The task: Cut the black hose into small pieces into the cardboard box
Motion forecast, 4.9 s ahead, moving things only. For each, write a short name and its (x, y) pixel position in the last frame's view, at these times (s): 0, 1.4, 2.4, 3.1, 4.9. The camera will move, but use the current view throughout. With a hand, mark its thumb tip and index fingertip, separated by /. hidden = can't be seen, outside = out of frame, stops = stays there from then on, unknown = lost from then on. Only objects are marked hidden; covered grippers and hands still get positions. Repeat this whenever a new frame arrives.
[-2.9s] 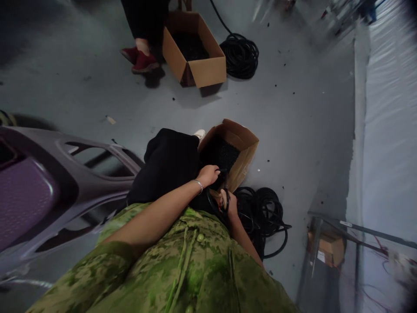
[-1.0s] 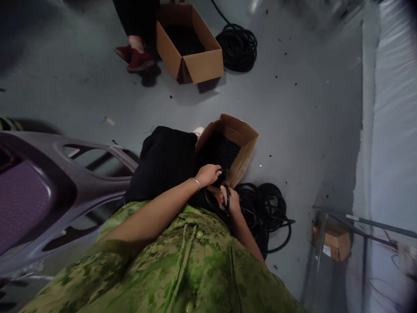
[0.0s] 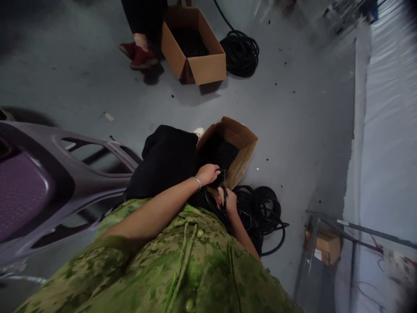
left hand: (219, 172)/(219, 171) (218, 172)/(217, 172) (220, 173)/(222, 171) (220, 174)/(222, 173) (221, 177)/(219, 181)

